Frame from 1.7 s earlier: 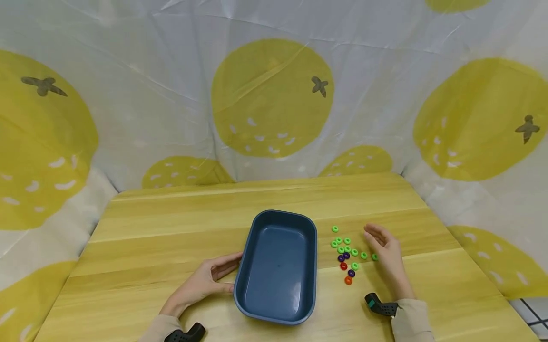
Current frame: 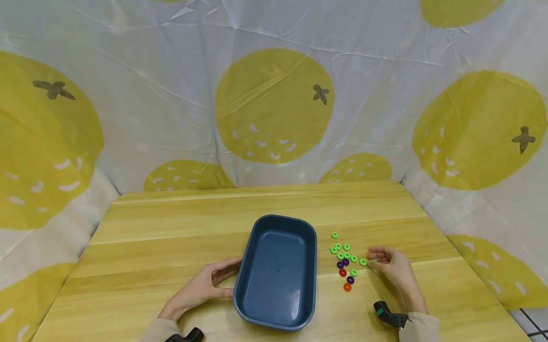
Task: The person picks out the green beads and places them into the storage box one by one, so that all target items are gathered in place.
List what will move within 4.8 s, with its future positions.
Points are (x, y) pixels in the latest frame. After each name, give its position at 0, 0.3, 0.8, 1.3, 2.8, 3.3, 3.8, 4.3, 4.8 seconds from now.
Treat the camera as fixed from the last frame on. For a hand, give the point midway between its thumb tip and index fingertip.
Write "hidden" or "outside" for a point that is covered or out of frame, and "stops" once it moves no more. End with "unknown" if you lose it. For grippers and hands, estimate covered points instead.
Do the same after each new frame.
green ring bead: (363, 261) (363, 261) (363, 261) (363, 261) (363, 261) (363, 261) (364, 260) (364, 260) (364, 249)
right hand: (364, 258) (354, 248) (298, 224) (261, 239) (347, 228) (362, 258) (358, 260) (359, 261) (357, 249)

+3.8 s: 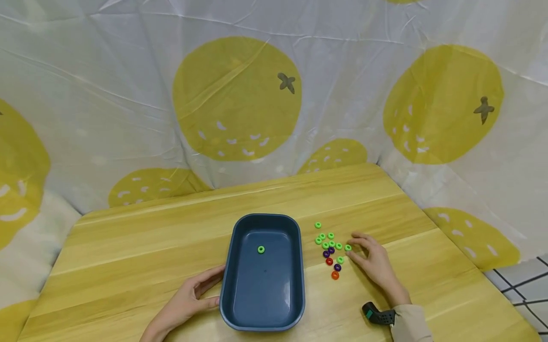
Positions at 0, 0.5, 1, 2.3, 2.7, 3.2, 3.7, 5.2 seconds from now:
green ring bead: (348, 247) (348, 247) (347, 237) (246, 247) stops
right hand: (342, 248) (343, 249) (340, 238) (239, 252) (241, 253) (240, 253) (244, 224) (335, 260)

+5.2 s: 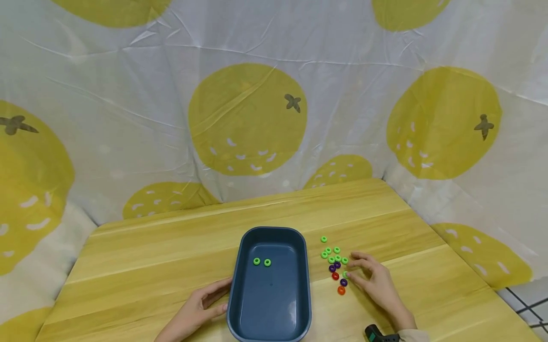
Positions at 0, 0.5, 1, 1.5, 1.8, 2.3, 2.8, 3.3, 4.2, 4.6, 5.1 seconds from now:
green ring bead: (345, 274) (345, 274) (347, 272) (348, 271) (348, 269) (348, 263) (319, 247) (276, 244) (251, 259) (251, 264) (251, 266)
right hand: (341, 272) (341, 276) (344, 275) (344, 273) (343, 273) (343, 265) (314, 251) (270, 247) (244, 264) stops

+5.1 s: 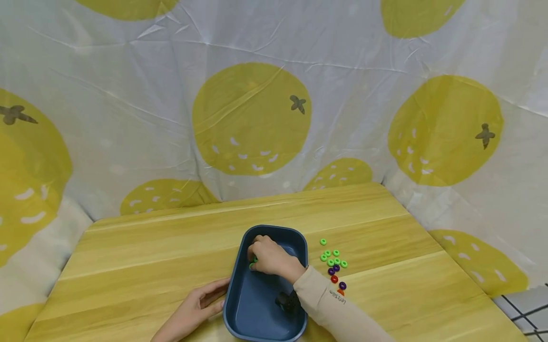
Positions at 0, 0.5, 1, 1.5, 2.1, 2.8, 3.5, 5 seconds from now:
green ring bead: (343, 263) (343, 263) (343, 263) (343, 263) (344, 262) (344, 261) (345, 259) (253, 259)
right hand: (243, 268) (290, 231) (338, 253) (337, 260) (337, 263) (336, 262) (337, 260) (245, 263)

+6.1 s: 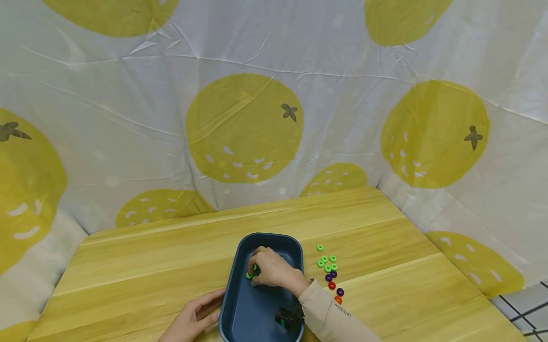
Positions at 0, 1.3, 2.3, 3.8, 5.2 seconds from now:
green ring bead: (333, 258) (333, 258) (333, 257) (329, 251) (256, 263)
right hand: (245, 283) (331, 256) (328, 261) (324, 253) (249, 270)

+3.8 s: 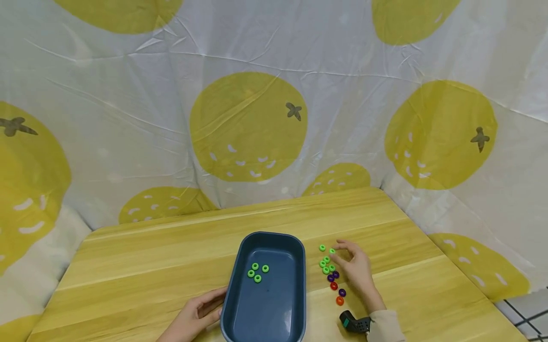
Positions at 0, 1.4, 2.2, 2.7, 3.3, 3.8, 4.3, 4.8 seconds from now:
green ring bead: (331, 251) (259, 262) (260, 272) stops
right hand: (326, 253) (251, 269) (251, 278) (249, 260) (323, 246) (322, 248) stops

